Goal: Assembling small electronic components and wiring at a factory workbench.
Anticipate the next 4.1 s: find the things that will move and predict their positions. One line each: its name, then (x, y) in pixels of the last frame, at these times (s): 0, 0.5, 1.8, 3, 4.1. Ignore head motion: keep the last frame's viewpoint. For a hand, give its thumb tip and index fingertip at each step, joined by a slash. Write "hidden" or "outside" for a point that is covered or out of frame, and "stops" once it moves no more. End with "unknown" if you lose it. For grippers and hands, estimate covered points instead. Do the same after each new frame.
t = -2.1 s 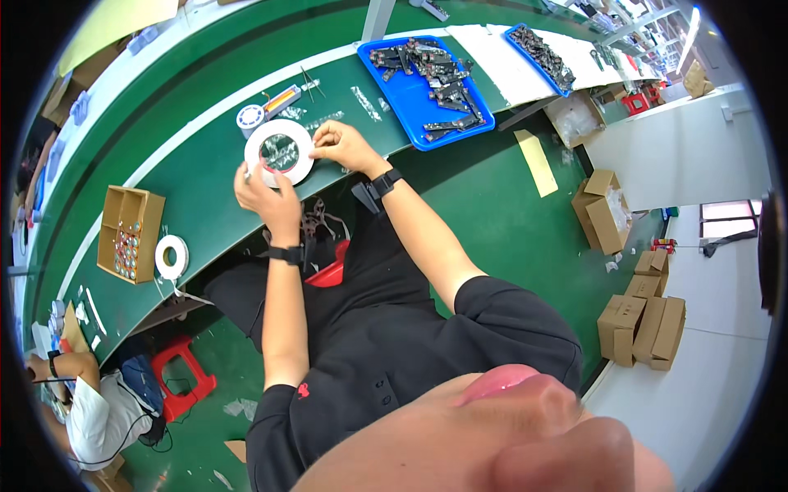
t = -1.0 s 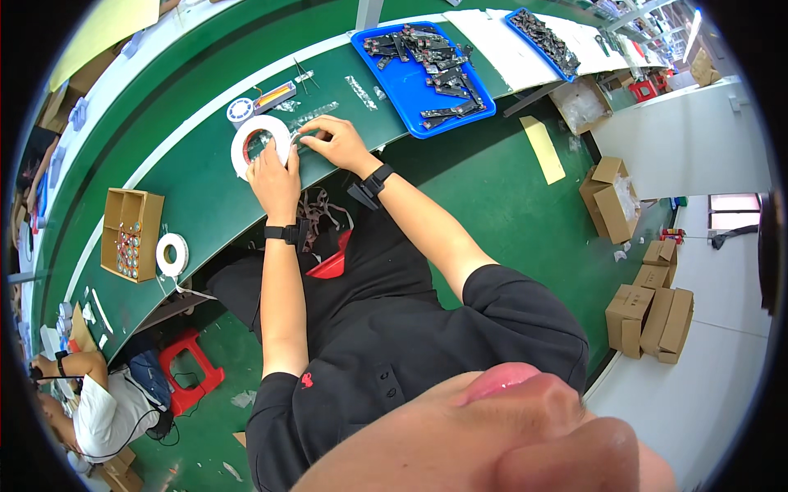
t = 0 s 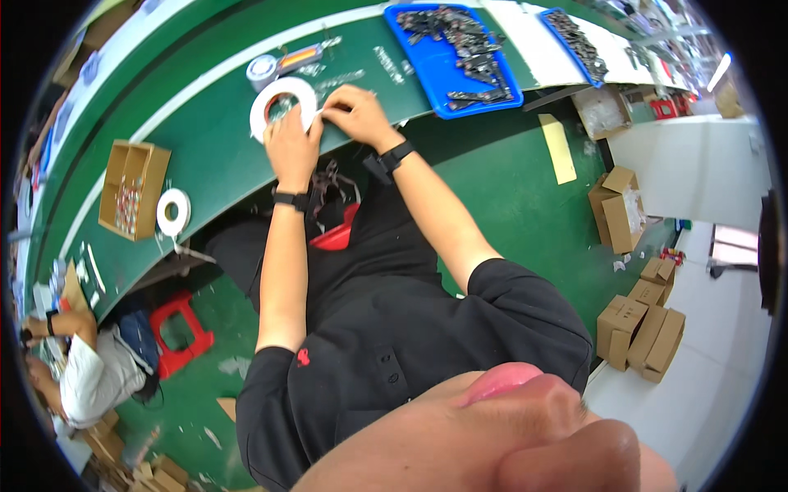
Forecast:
large white tape roll: (283, 109) (287, 113) hidden (230, 146) (230, 146)
lavender handheld fan body: (284, 64) hidden (327, 106) (309, 113) (314, 107)
left hand: (319, 116)/(301, 104) (318, 124)/(302, 114) (320, 109)/(321, 93) (312, 121)/(316, 109) (314, 120)/(321, 106)
right hand: (326, 112)/(328, 108) (366, 75)/(364, 69) (348, 87)/(349, 88) (333, 103)/(335, 103) (338, 109)/(355, 85)

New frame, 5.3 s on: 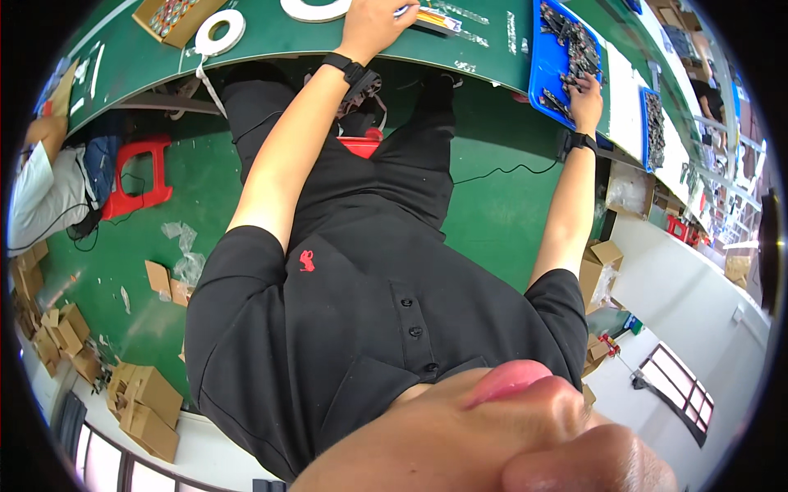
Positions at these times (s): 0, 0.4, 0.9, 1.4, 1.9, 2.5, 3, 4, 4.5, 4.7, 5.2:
lavender handheld fan body: (425, 16) (431, 22) (439, 27) (441, 29) stops
small black circuit board: hidden (591, 72) (474, 26) (467, 26) stops
left hand: (416, 7)/(412, 3) (429, 17)/(425, 11) (439, 12)/(432, 11) stops
right hand: (571, 84)/(584, 73) (583, 65)/(604, 66) (475, 20)/(490, 7) (458, 20)/(486, 11) (459, 21)/(482, 9) (458, 19)/(481, 10) (462, 20)/(476, 6) (463, 18)/(475, 6) (466, 17)/(479, 5) (462, 17)/(475, 5) (462, 18)/(473, 7)

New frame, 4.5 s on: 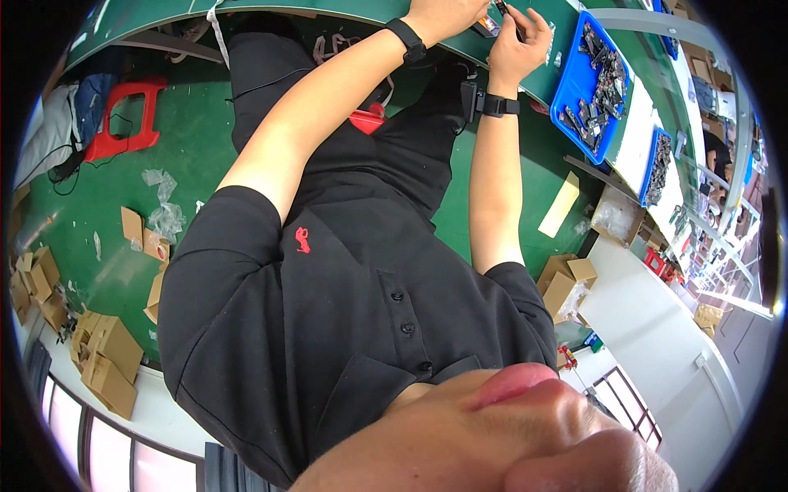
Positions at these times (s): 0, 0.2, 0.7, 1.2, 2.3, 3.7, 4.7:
lavender handheld fan body: (485, 25) (484, 24) (484, 24) (484, 26) (481, 25) (471, 7) (475, 8)
small black circuit board: (510, 20) (508, 20) (507, 20) (507, 21) (509, 16) (481, 2) (491, 17)
left hand: (488, 4)/(481, 1) (486, 3)/(480, 0) (487, 3)/(479, 0) (485, 2)/(478, 0) outside outside outside
right hand: (508, 15)/(526, 8) (504, 15)/(521, 7) (504, 15)/(518, 8) (503, 15)/(518, 10) (507, 14)/(521, 11) (477, 9)/outside (484, 9)/(500, 2)

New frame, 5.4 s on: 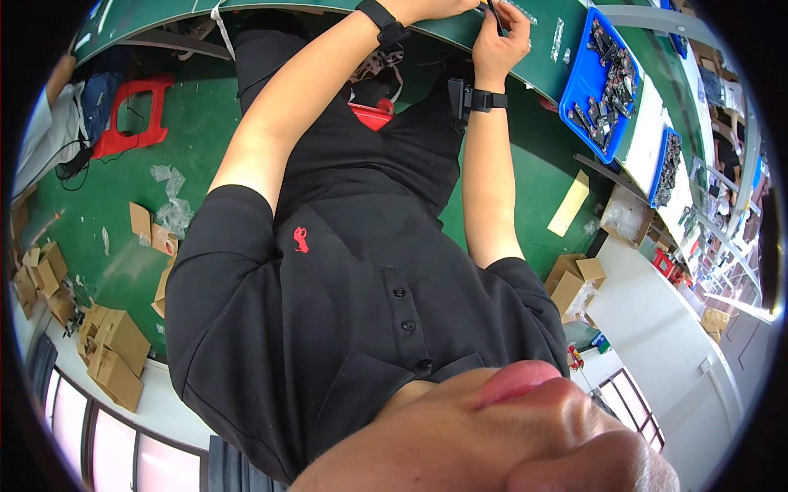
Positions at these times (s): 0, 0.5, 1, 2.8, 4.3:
small black circuit board: (496, 17) (496, 19) (497, 19) (489, 11) (485, 5)
right hand: (491, 9)/(498, 1) (487, 11)/(496, 3) (486, 12)/(496, 5) (509, 12)/outside outside

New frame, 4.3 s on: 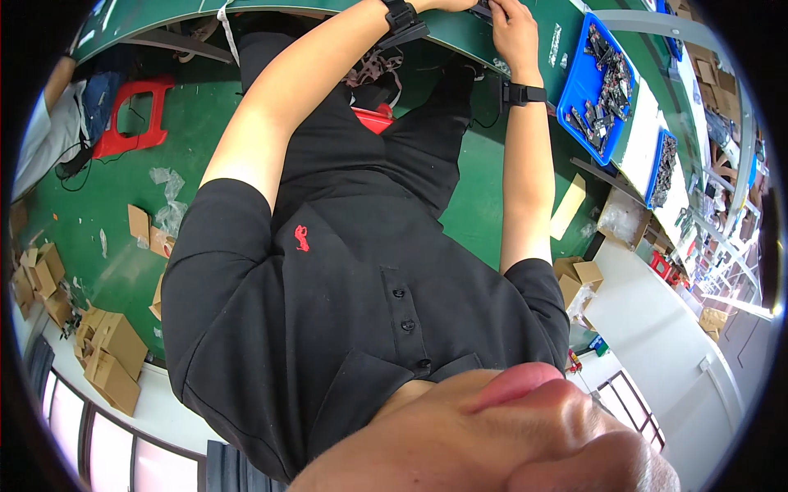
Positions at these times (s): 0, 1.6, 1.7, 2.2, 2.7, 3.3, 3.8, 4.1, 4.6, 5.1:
lavender handheld fan body: (481, 10) hidden hidden hidden outside outside outside outside outside outside
small black circuit board: (485, 11) hidden hidden hidden hidden outside outside outside hidden hidden
left hand: outside outside outside (466, 3)/outside (469, 7)/outside (453, 4)/outside outside (377, 5)/outside outside outside

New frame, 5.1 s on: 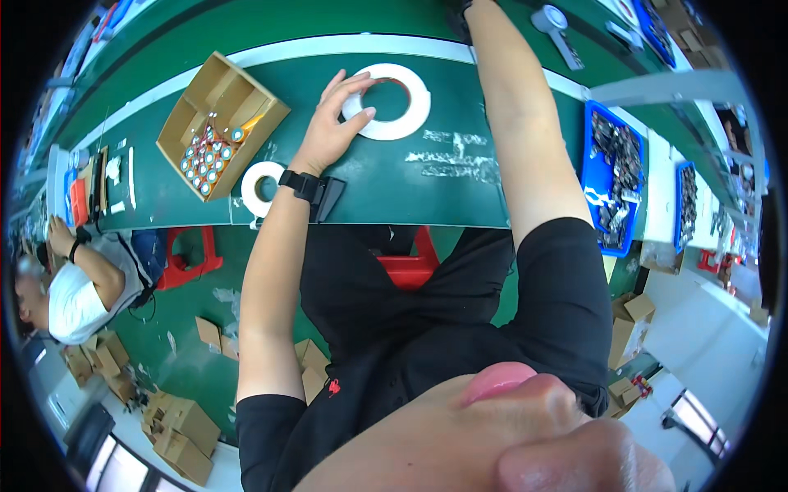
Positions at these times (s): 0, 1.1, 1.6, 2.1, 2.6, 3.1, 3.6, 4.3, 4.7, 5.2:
large white tape roll: (385, 102) (377, 112) (402, 129) (430, 147) (443, 178) stops
lavender handheld fan body: hidden outside (497, 124) (490, 150) (481, 132) hidden hidden (489, 134) (487, 139) (489, 141)
left hand: (371, 113)/(373, 82) (389, 116)/(390, 89) (376, 82)/(367, 63) (369, 88)/(367, 72) (348, 103)/(350, 93) (348, 106)/(356, 97) (513, 476)/(551, 484) outside (469, 486)/outside (481, 465)/(523, 487)
right hand: outside outside (513, 167)/(523, 152) (508, 184)/(515, 171) (504, 152)/(519, 131) (513, 151)/(527, 134) (520, 151)/(533, 137) (515, 152)/(530, 135) (510, 156)/(523, 139) (510, 161)/(523, 145)

